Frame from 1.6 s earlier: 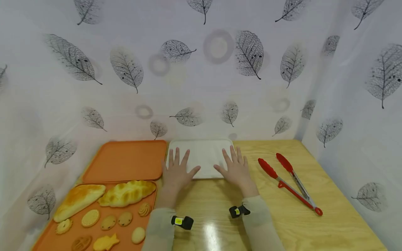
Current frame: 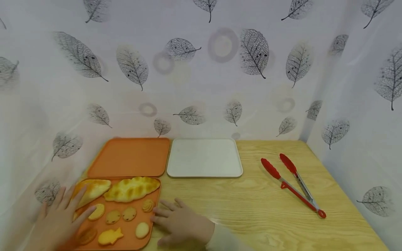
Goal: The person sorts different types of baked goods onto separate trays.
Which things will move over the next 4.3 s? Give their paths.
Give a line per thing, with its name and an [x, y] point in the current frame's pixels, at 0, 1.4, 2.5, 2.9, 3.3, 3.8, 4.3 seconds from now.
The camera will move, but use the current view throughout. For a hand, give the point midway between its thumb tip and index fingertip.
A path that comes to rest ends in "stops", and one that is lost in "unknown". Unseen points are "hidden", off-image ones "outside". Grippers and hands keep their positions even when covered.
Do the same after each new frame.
large orange tray: [104, 213] [172, 215] [221, 211] stops
red and steel tongs: [295, 184] [295, 184] [295, 184] [293, 184] [293, 183] [297, 176] [285, 175]
long ridged bread: [132, 189] [189, 192] [231, 188] stops
triangular bread: [92, 190] [145, 196] [190, 192] stops
swirl cookie: [148, 206] [210, 208] [255, 204] stops
round dotted biscuit: [97, 211] [160, 215] [207, 211] stops
scalloped cookie: hidden [136, 222] [186, 218] stops
left hand: [89, 194] [124, 223] [175, 221] stops
right hand: [152, 232] [219, 229] [275, 194] [290, 177] [292, 186] [294, 181] [280, 177]

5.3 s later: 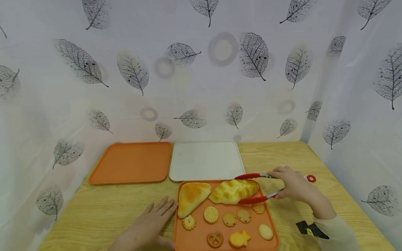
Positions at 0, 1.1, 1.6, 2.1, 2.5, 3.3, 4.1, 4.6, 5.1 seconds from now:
red and steel tongs: [274, 185] [263, 161] [225, 142] [184, 139] [171, 142] [171, 143] [205, 155] [233, 177] [225, 183]
long ridged bread: [234, 191] [223, 167] [189, 150] [152, 147] [145, 148] stops
right hand: [270, 187] [261, 163] [223, 143] [182, 139] [169, 144] [170, 146] [204, 156] [231, 179] [224, 184]

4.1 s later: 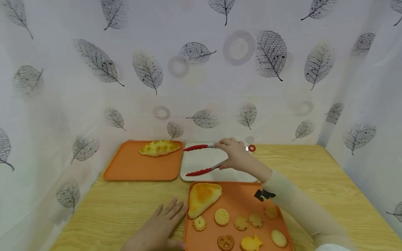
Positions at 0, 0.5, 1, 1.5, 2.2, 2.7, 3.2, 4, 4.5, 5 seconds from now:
red and steel tongs: [217, 156] [247, 181] [237, 186] [238, 185] [249, 171] [229, 157] [197, 152] [175, 156] [175, 157] [189, 155]
triangular bread: [203, 197] [203, 197] [203, 197] [203, 197] [211, 178] [193, 162] [165, 160] [150, 164] stops
right hand: [216, 157] [244, 182] [236, 187] [235, 186] [246, 173] [226, 159] [195, 154] [174, 159] [173, 159] [186, 155]

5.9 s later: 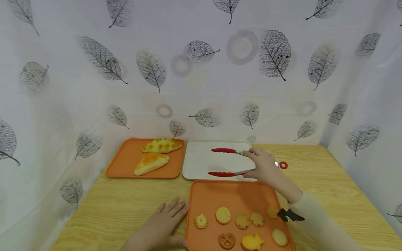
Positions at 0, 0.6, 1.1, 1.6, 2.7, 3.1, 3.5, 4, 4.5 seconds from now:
red and steel tongs: [245, 162] [297, 187] [318, 207] [318, 217] [312, 208] [304, 194] [292, 177] [279, 156] [270, 148]
swirl cookie: [273, 211] [273, 211] [273, 211] [273, 211] [270, 206] [265, 192] [256, 176] [248, 156] [243, 147]
right hand: [243, 164] [294, 189] [316, 211] [316, 221] [308, 213] [301, 199] [290, 180] [276, 158] [268, 148]

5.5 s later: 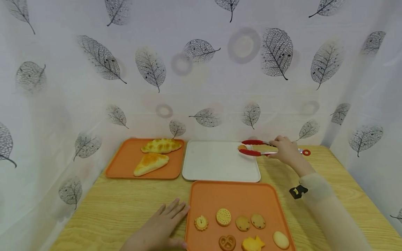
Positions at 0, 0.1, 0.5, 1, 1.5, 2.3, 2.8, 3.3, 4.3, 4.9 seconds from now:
red and steel tongs: [270, 149] [271, 150] [275, 159] [274, 180] [263, 200] [257, 209] [257, 209] [261, 193] [276, 167] [278, 167]
round dotted biscuit: [224, 217] [224, 217] [224, 217] [224, 217] [224, 217] [224, 217] [223, 216] [228, 197] [245, 164] [248, 166]
right hand: [268, 150] [269, 151] [273, 161] [272, 183] [261, 203] [256, 212] [256, 210] [260, 196] [274, 169] [275, 170]

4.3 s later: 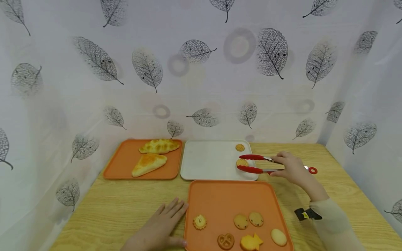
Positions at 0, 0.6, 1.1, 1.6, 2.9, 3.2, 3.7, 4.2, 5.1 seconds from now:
red and steel tongs: [273, 165] [274, 166] [273, 167] [259, 176] [230, 206] [230, 207] [237, 201] [248, 182] [253, 150]
scalloped cookie: [200, 222] [200, 222] [200, 222] [200, 222] [200, 222] [200, 223] [205, 216] [215, 190] [225, 151]
right hand: [271, 167] [272, 168] [270, 169] [257, 179] [230, 209] [230, 210] [235, 205] [247, 183] [251, 151]

